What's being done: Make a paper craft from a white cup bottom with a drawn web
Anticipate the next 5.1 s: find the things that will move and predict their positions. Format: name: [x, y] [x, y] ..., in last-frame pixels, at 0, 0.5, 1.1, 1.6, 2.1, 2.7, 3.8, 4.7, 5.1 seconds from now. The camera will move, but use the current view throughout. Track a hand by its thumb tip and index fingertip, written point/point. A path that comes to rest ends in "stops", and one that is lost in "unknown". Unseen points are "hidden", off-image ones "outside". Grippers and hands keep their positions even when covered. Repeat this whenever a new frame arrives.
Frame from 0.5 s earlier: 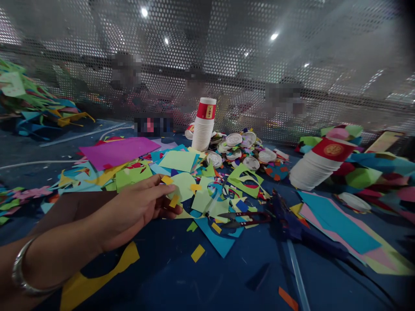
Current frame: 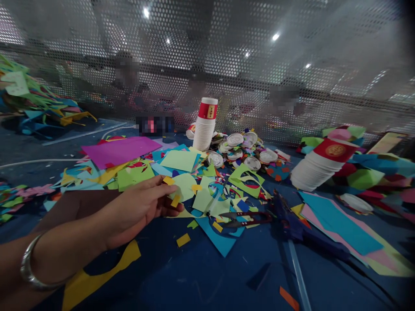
white cup bottom with drawn web, green backing and paper tabs: [184, 187] [176, 175] [166, 166] [169, 170] [189, 201] [186, 193] [187, 193] [187, 205] [186, 201]
small yellow paper tab: hidden hidden hidden hidden [210, 190] [205, 191] [191, 231] stops
left hand: [181, 187]/[172, 189] [173, 176]/[168, 177] [166, 165]/[161, 168] [169, 167]/[163, 169] [185, 196]/[182, 192] [184, 190]/[176, 183] [187, 193]/[175, 184] [193, 207]/[184, 192] [192, 195]/[187, 192]

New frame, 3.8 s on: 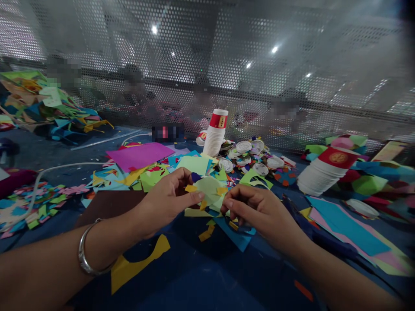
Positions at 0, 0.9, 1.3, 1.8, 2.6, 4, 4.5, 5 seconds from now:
white cup bottom with drawn web, green backing and paper tabs: [209, 194] [210, 204] [209, 200] [199, 191] [210, 201] [214, 213] stops
dark blue hot glue gun: [306, 225] [306, 225] [306, 225] [306, 225] [310, 228] hidden [298, 245] [296, 247]
left hand: [211, 193]/[198, 186] [218, 205]/[206, 193] [217, 195]/[209, 193] [210, 191]/[201, 189] [209, 197]/[205, 188] [213, 204]/[212, 213] [213, 204]/[213, 214] [213, 205]/[216, 211]
right hand: [223, 200]/[226, 209] [224, 214]/[230, 220] [224, 219]/[222, 225] [232, 226]/[235, 233] [321, 238]/[305, 216] unknown

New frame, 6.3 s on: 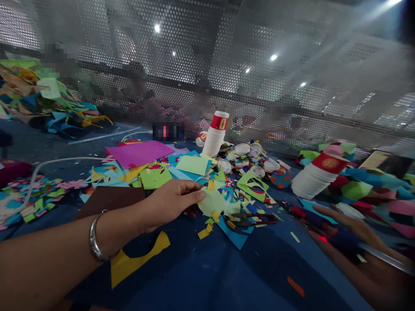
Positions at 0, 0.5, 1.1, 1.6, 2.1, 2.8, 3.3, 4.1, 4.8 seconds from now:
white cup bottom with drawn web, green backing and paper tabs: [211, 202] [211, 200] [202, 180] [205, 182] [213, 196] [217, 205] [217, 204] [218, 208] [218, 210]
small yellow paper tab: [209, 228] [209, 228] [209, 228] [210, 227] [227, 196] [227, 198] [227, 198] hidden hidden
left hand: [211, 193]/[207, 203] [208, 191]/[206, 200] [201, 174]/[199, 181] [206, 179]/[199, 182] [211, 192]/[207, 194] [218, 203]/[212, 202] [218, 204]/[212, 202] [219, 209]/[211, 205] [217, 211]/[212, 208]

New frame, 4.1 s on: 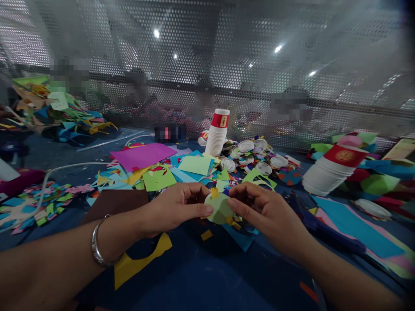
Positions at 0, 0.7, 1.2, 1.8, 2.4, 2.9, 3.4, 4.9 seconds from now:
white cup bottom with drawn web, green backing and paper tabs: [219, 208] [219, 211] [217, 198] [216, 197] [216, 183] [224, 193] [214, 213] [213, 225]
left hand: [219, 209]/[211, 206] [217, 211]/[212, 208] [215, 202]/[211, 197] [214, 201]/[210, 196] [202, 192]/[218, 179] [205, 205]/[233, 192] [215, 209]/[213, 202] [220, 226]/[206, 219]
right hand: [227, 199]/[228, 201] [228, 201]/[229, 207] [225, 208]/[232, 214] [227, 207]/[236, 222] [238, 187]/[236, 209] [236, 195]/[239, 216] [223, 219]/[228, 224] [225, 207]/[228, 217]

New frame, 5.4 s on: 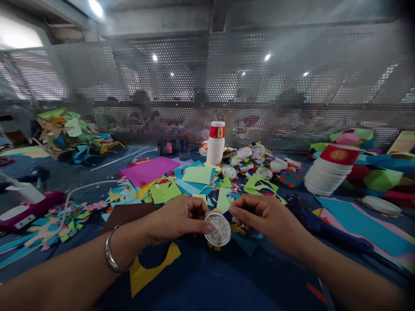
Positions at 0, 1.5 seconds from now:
white cup bottom with drawn web, green backing and paper tabs: [217, 230] [216, 193]
left hand: [222, 230]/[209, 222] [217, 199]/[207, 195]
right hand: [228, 208]/[232, 219] [222, 214]/[225, 220]

